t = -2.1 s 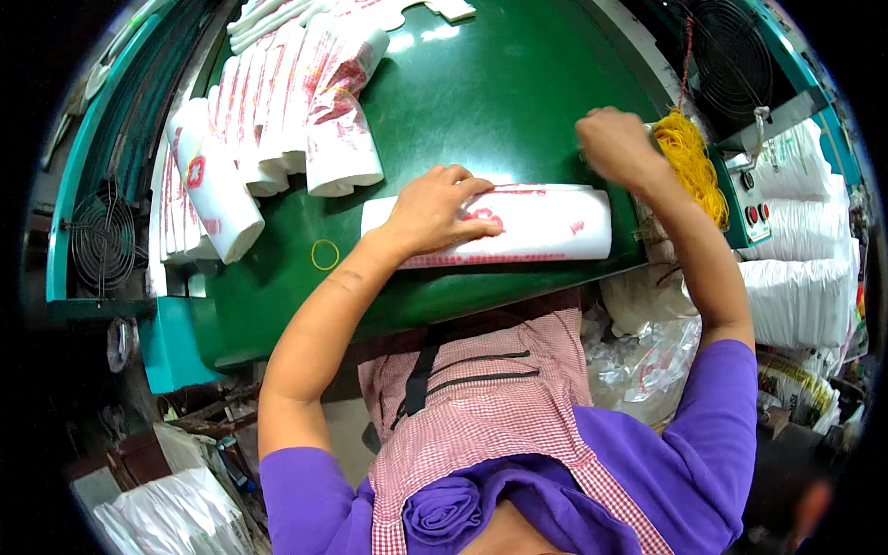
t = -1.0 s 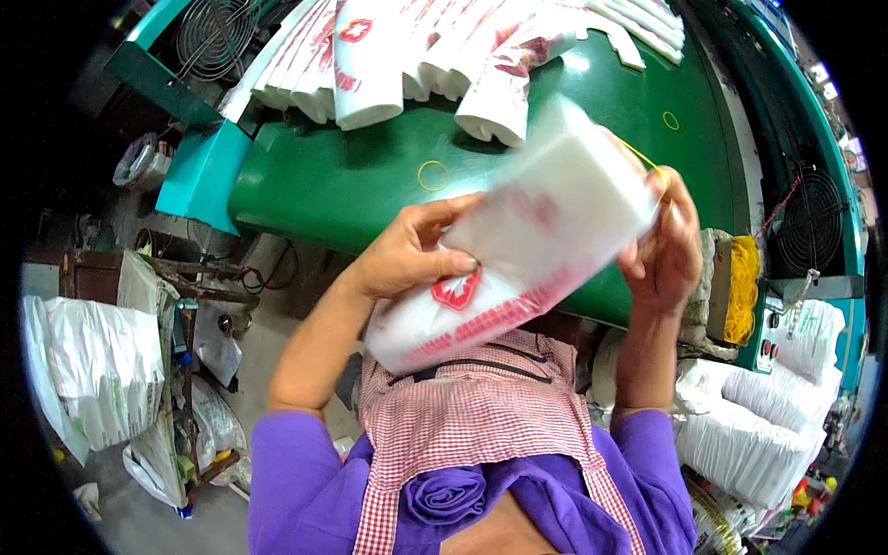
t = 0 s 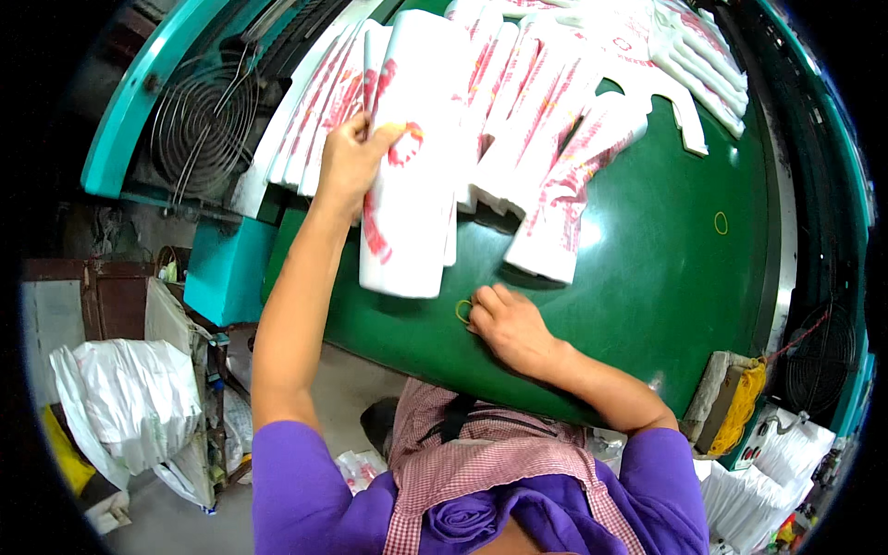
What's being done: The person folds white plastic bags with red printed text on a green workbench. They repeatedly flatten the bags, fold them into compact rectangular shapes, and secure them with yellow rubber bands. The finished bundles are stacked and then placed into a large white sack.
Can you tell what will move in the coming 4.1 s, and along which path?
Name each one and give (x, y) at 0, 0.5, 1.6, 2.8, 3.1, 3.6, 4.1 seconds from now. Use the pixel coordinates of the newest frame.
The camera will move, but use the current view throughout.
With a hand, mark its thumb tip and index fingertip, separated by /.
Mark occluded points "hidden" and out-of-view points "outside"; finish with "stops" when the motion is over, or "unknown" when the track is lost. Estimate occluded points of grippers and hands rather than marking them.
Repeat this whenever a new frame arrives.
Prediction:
folded bundle of printed white bags: (412, 155) (620, 239) (616, 159) hidden hidden hidden hidden
folded bundle of printed white bags: (450, 222) (599, 182) (572, 100) hidden hidden hidden hidden
stack of banded bag bundles: (527, 118) (527, 118) (527, 118) (492, 138) (491, 145) (510, 172) (507, 264)
yellow rubber band: (474, 345) (611, 269) hidden hidden hidden hidden hidden
yellow rubber band: (465, 311) (690, 209) stops
left hand: (402, 128)/(395, 127) (545, 206)/(552, 201) (565, 152)/(543, 102) (420, 127)/(378, 93) (432, 125)/(387, 99) (455, 182)/(412, 151) (429, 332)/(430, 324)
right hand: (475, 334)/(481, 316) (665, 302)/(659, 211) (583, 130)/(639, 106) (571, 169)/(625, 136) (565, 166)/(621, 137) (579, 169)/(613, 121) (526, 222)/(495, 148)

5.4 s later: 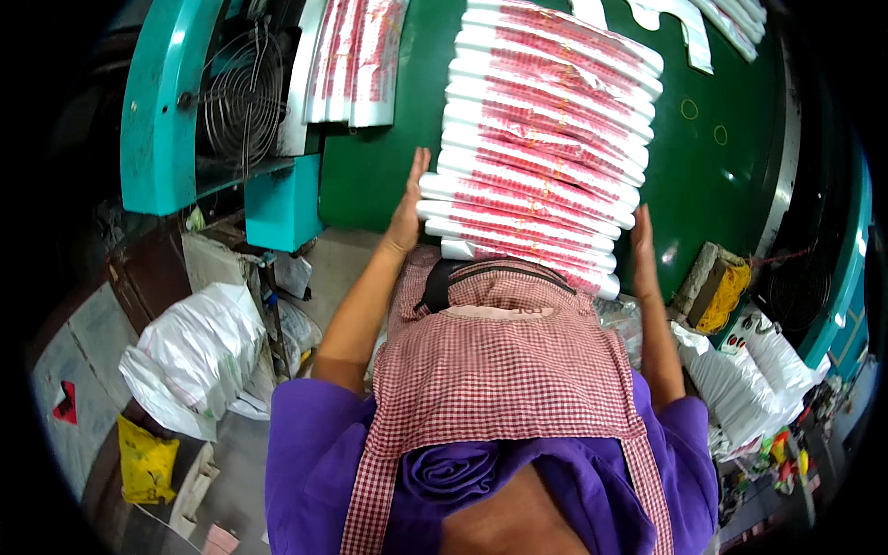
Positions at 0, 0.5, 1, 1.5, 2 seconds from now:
stack of banded bag bundles: (541, 146) (539, 146) (536, 163) (518, 197) (514, 187)
left hand: (406, 172)/(418, 147) (446, 293)/(448, 281) (445, 229)/(447, 222) (473, 190)/(407, 134) (470, 180)/(415, 129)
right hand: (641, 213)/(634, 195) (582, 53)/(611, 7) (574, 106)/(566, 50) (591, 204)/(629, 154) (582, 191)/(612, 150)

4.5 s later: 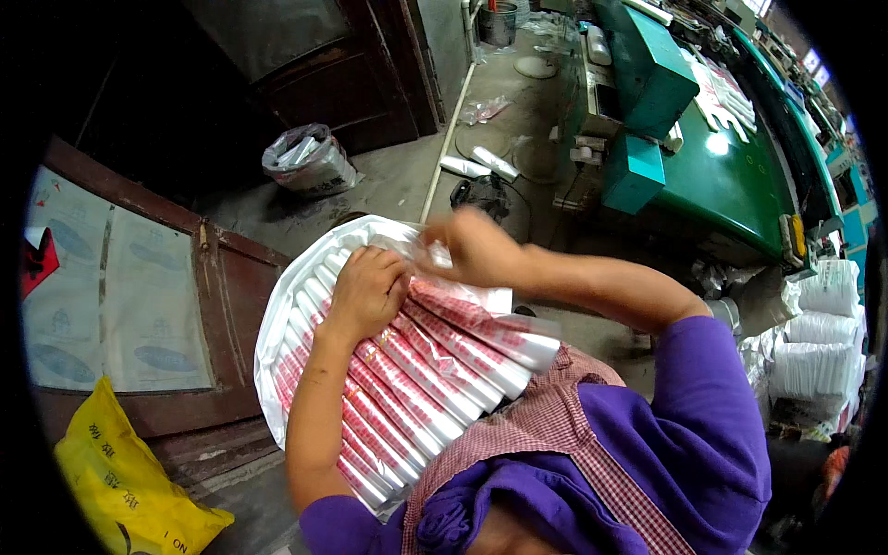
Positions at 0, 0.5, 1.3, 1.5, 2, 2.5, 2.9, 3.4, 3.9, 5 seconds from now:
stack of banded bag bundles: (402, 375) (328, 420) (311, 382) (314, 361) (305, 393) (309, 369) (279, 388) hidden hidden hidden
large white sack: (298, 298) (286, 348) (320, 271) (273, 331) (268, 381) (285, 333) (346, 371) (326, 370) stops
left hand: (435, 249)/(431, 246) (298, 357)/(297, 335) (320, 473)/(305, 462) (286, 498)/(255, 480) (241, 480)/(219, 458) (376, 426)/(379, 400) (346, 414)/(350, 396) (171, 438)/(167, 420) (540, 299)/(533, 253) (731, 127)/(723, 110)
right hand: (446, 257)/(431, 219) (285, 361)/(270, 346) (322, 486)/(315, 486) (324, 471)/(322, 469) (309, 332)/(307, 319) (384, 362)/(385, 347) (223, 395)/(236, 397) (496, 314)/(500, 309) (681, 287)/(683, 277) (777, 136)/(777, 118)

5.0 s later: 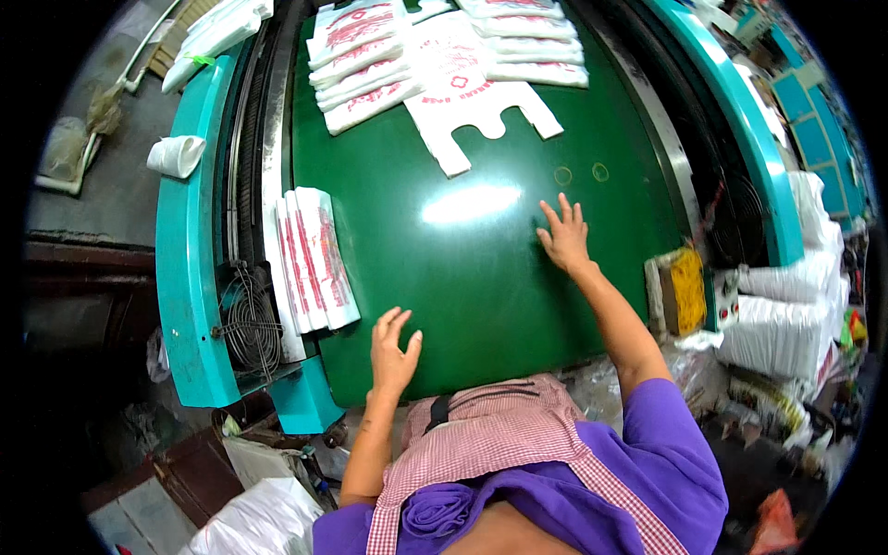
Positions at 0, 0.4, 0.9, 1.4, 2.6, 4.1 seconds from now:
pile of flat printed white bags: (361, 62) (361, 62) (363, 73) (372, 91) (437, 138) (442, 97)
left hand: (416, 336)/(406, 314) (431, 274)/(415, 261) (366, 96)/(375, 98) (359, 78)/(362, 78) (499, 125)/(522, 129) (460, 148)/(459, 121)
right hand: (540, 235)/(543, 205) (590, 149)/(600, 135) (422, 60)/(413, 32) (371, 53)/(363, 46) (544, 151)/(538, 138) (528, 63)/(521, 49)

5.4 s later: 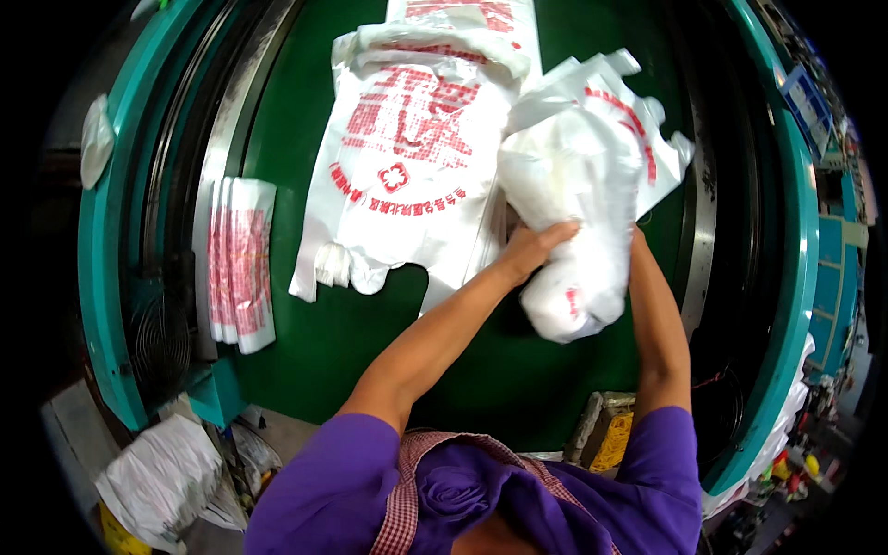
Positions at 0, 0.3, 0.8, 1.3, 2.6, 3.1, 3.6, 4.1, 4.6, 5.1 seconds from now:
pile of flat printed white bags: (583, 187) (675, 235) (371, 451) (409, 265) (471, 204) stops
white plastic scrap: outside outside outside outside (549, 301) (544, 319) (553, 315) (648, 500) hidden hidden
bundle of printed white bags: hidden hidden hidden hidden (460, 190) (465, 185) (450, 275) (442, 316) (437, 340) (436, 350)
left hand: (575, 227)/(568, 212) (669, 276)/(660, 222) (288, 456)/(354, 438) (332, 235)/(289, 192) (449, 307)/(468, 283) (451, 277)/(460, 269) (417, 357)/(426, 353) (417, 382)/(421, 378) (359, 402)/(373, 390) (362, 393)/(375, 387)
right hand: (592, 175)/(577, 171) (682, 246)/(670, 218) (469, 411)/(500, 375) (476, 271)/(541, 234) (571, 333)/(594, 310) (549, 346)/(566, 331) (556, 344)/(572, 332) (642, 462)/(656, 467) (495, 409)/(497, 386) (509, 418)/(499, 386)

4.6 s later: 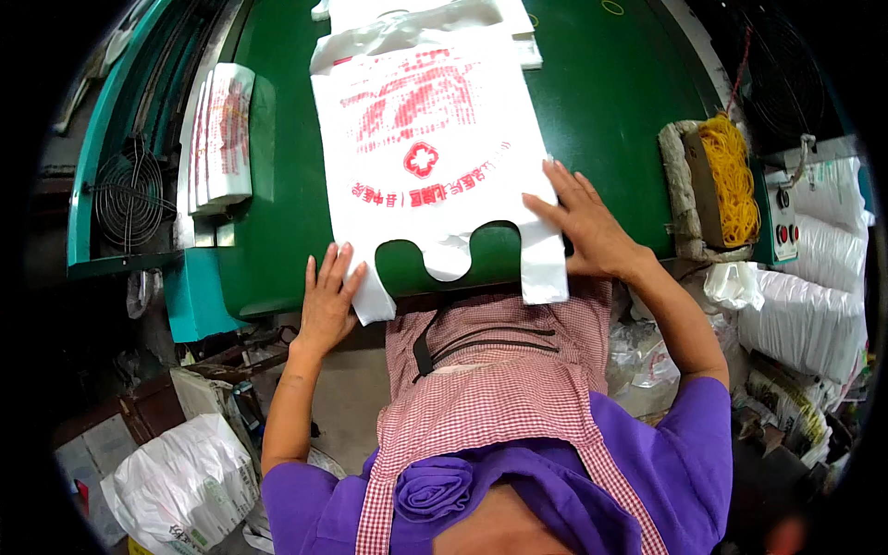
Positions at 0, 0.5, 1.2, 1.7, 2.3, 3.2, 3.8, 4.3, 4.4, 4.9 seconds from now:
bundle of printed white bags: (430, 146) (428, 145) (434, 142) (426, 132) (436, 124) (455, 199) (466, 225) (406, 221) (392, 215) (370, 188)
handful of yellow rubber bands: hidden hidden hidden hidden hidden hidden (725, 138) outside outside outside
left hand: (363, 310)/(369, 265) (355, 270)/(367, 248) (434, 193)/(433, 180) (427, 191)/(440, 177) (401, 196)/(419, 174) (415, 265)/(449, 229) (461, 222)/(455, 186) (395, 231)/(388, 206) (381, 224)/(377, 200) (355, 181)/(368, 163)
right hand: (548, 250)/(530, 181) (567, 222)/(534, 182) (472, 177)/(471, 158) (476, 190)/(459, 139) (548, 171)/(513, 172) (505, 253)/(512, 215) (730, 144)/(737, 143) outside outside (588, 34)/(594, 35)

